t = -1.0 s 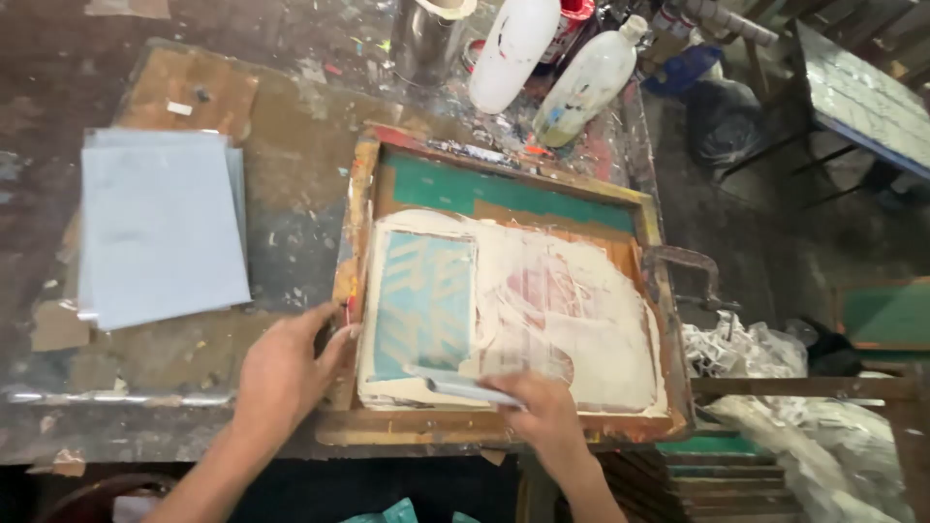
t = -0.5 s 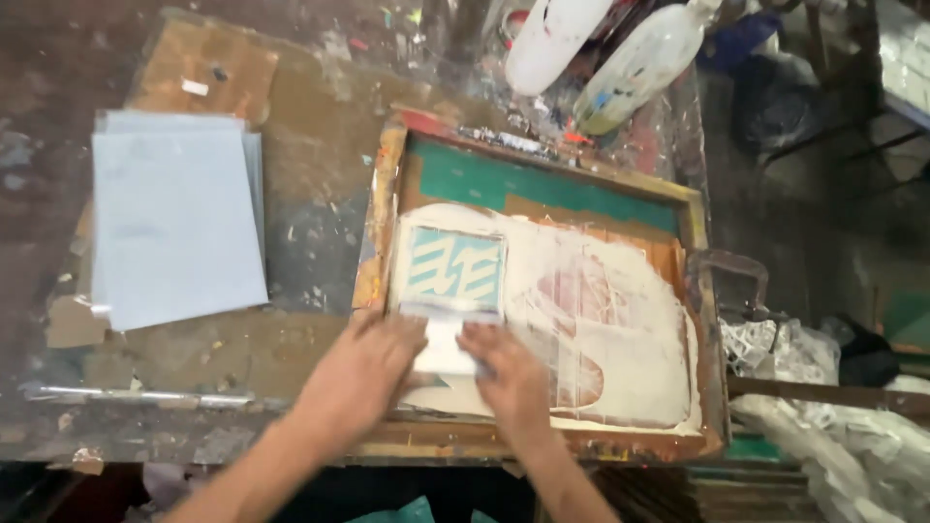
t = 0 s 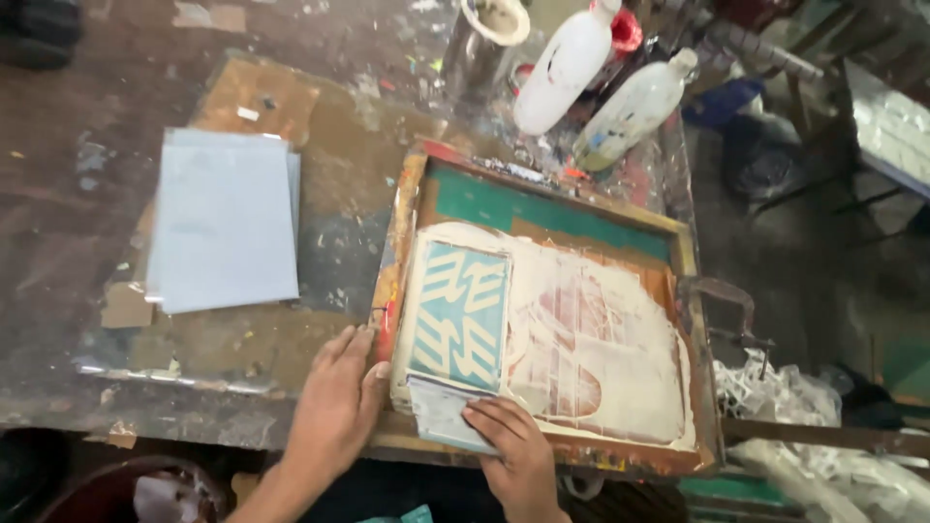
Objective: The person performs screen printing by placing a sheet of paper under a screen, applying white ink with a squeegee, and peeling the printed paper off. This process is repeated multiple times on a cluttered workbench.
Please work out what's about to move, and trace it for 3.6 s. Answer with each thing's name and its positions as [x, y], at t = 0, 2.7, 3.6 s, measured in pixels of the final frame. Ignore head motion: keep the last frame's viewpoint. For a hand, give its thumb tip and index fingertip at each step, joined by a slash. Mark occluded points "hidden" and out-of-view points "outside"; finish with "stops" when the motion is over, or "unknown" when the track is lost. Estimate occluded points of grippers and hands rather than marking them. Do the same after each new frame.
wooden screen printing frame: [545, 312] [669, 305] [535, 306]
ink-stained squeegee: [453, 413] [781, 402] [463, 270]
left hand: [380, 365]/[364, 326] [511, 456]/[502, 379] [441, 306]/[440, 276]
right hand: [487, 450]/[470, 410] [739, 450]/[740, 446] [485, 310]/[472, 282]

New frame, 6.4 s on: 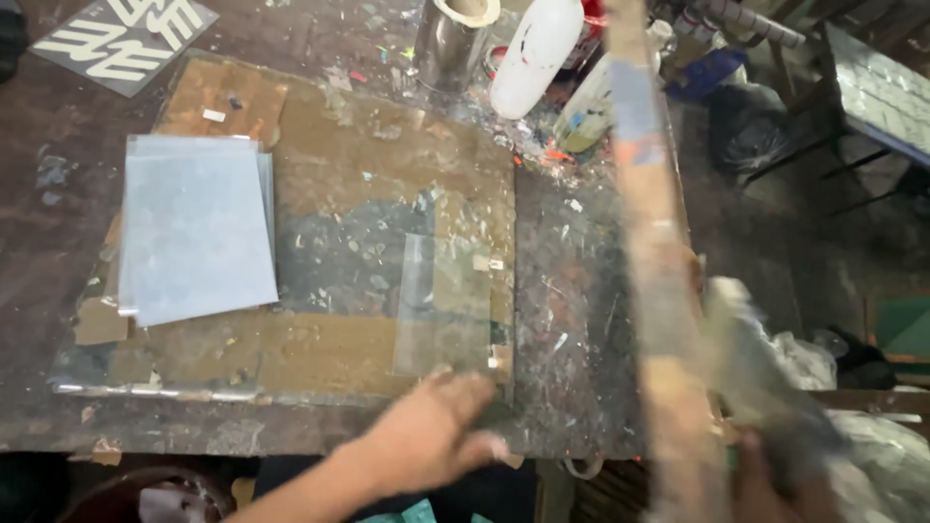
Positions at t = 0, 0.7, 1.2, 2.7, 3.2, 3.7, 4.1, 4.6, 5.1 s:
wooden screen printing frame: [661, 276] [516, 305] [516, 305] hidden hidden hidden [516, 283] [517, 300] [517, 300]
ink-stained squeegee: [770, 385] [441, 281] [428, 443] hidden hidden hidden [482, 395] [436, 264] [427, 421]
translucent print sheet: [443, 305] hidden hidden [265, 46] [253, 37] stops
translucent print sheet: hidden hidden hidden hidden [426, 240] [46, 86] stops
left hand: [495, 454]/[487, 387] [417, 309]/[409, 276] [391, 486]/[386, 436] [300, 297]/[247, 243] [487, 350]/[471, 289] [477, 451]/[470, 371] [365, 338]/[341, 312] [418, 297]/[415, 266] [379, 455]/[370, 397]
right hand: [783, 495]/[805, 471] [473, 318]/[457, 294] [471, 475]/[443, 435] unknown

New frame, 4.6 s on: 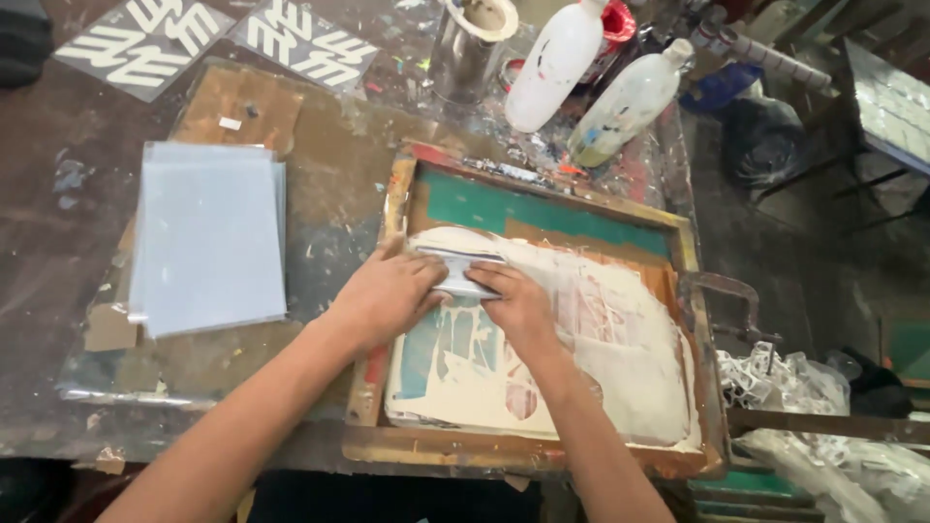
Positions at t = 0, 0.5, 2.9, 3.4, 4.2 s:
wooden screen printing frame: [538, 312] [538, 312] [671, 300] [534, 303] [538, 319]
ink-stained squeegee: [459, 273] [444, 429] [787, 411] [471, 413] [445, 444]
left hand: [442, 305]/[439, 275] [397, 462]/[391, 403] [507, 457]/[500, 382] [387, 351]/[354, 311] [407, 479]/[410, 434]
right hand: [485, 312]/[470, 286] [488, 473]/[459, 433] [749, 467]/[757, 451] [512, 451]/[495, 410] [484, 477]/[461, 434]

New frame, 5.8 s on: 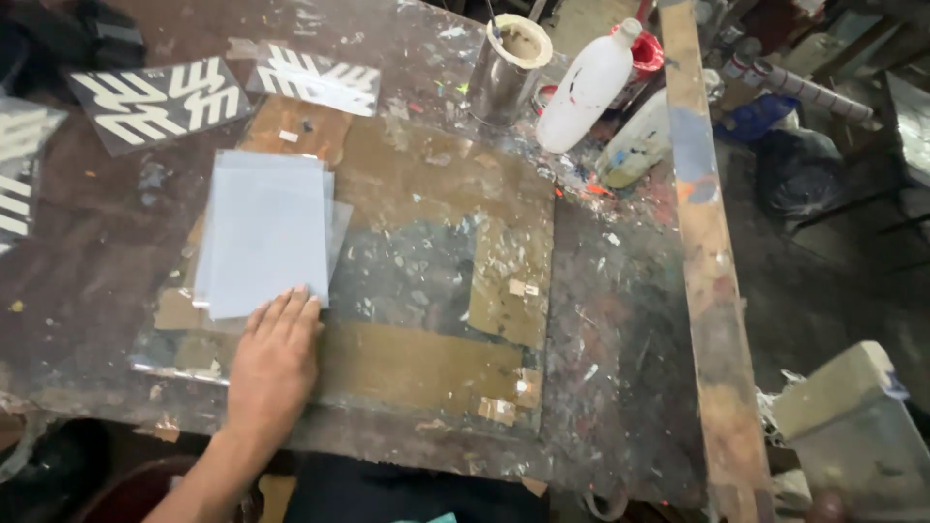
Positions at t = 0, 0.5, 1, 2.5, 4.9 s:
wooden screen printing frame: hidden hidden [725, 294] [541, 318] hidden
ink-stained squeegee: hidden hidden [864, 444] [558, 418] hidden
translucent print sheet: [302, 264] [456, 290] [488, 258] hidden [269, 75]
left hand: [319, 331]/[310, 294] [516, 401]/[504, 334] [520, 396]/[516, 325] [398, 355]/[369, 318] [315, 328]/[317, 286]

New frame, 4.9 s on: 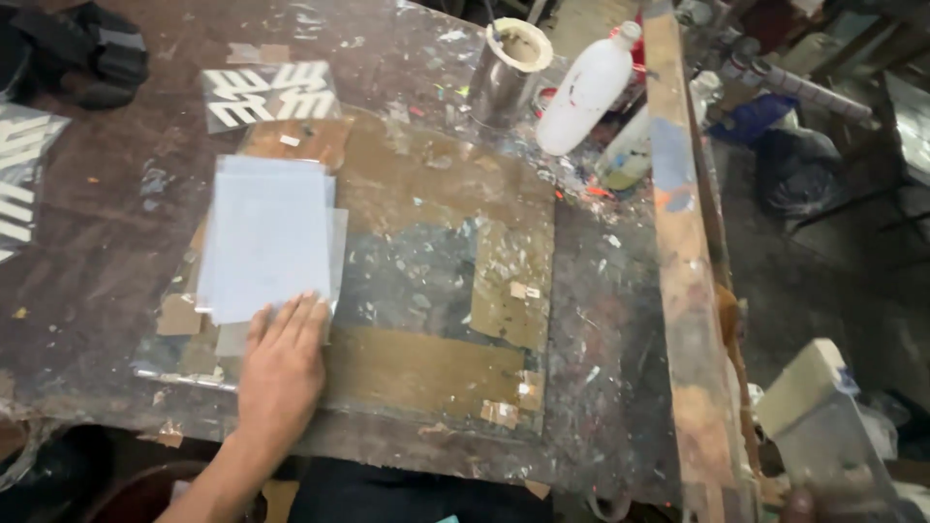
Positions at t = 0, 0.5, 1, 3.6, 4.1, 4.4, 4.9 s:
wooden screen printing frame: hidden hidden [624, 296] hidden hidden hidden [558, 313]
ink-stained squeegee: hidden hidden [677, 443] hidden hidden hidden [527, 409]
translucent print sheet: [288, 283] [483, 287] [481, 312] [240, 59] [225, 61] [225, 61] hidden
translucent print sheet: hidden hidden hidden hidden [448, 259] [473, 311] hidden
left hand: [319, 337]/[321, 294] [529, 390]/[518, 324] [484, 397]/[487, 333] [318, 328]/[306, 278] [502, 356]/[490, 296] [508, 454]/[506, 372] [414, 339]/[399, 306]

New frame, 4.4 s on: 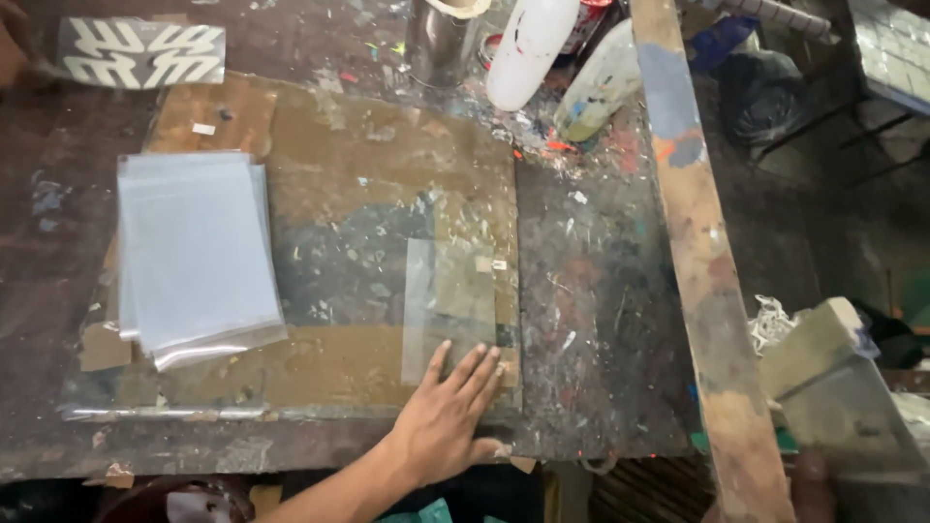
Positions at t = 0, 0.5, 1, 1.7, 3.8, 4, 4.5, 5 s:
wooden screen printing frame: hidden [539, 301] [527, 312] [533, 324] [671, 273] [674, 273] [641, 271] [519, 302]
ink-stained squeegee: hidden [516, 403] [444, 280] [457, 427] [797, 382] [809, 382] [752, 373] [462, 420]
translucent print sheet: [450, 309] hidden hidden hidden [198, 74] [198, 74] hidden hidden
left hand: [502, 449]/[493, 365] [389, 351]/[370, 315] [428, 310]/[422, 271] [355, 398]/[329, 357] [517, 445]/[505, 369] [505, 426]/[500, 359] [492, 466]/[486, 387] [362, 361]/[340, 336]

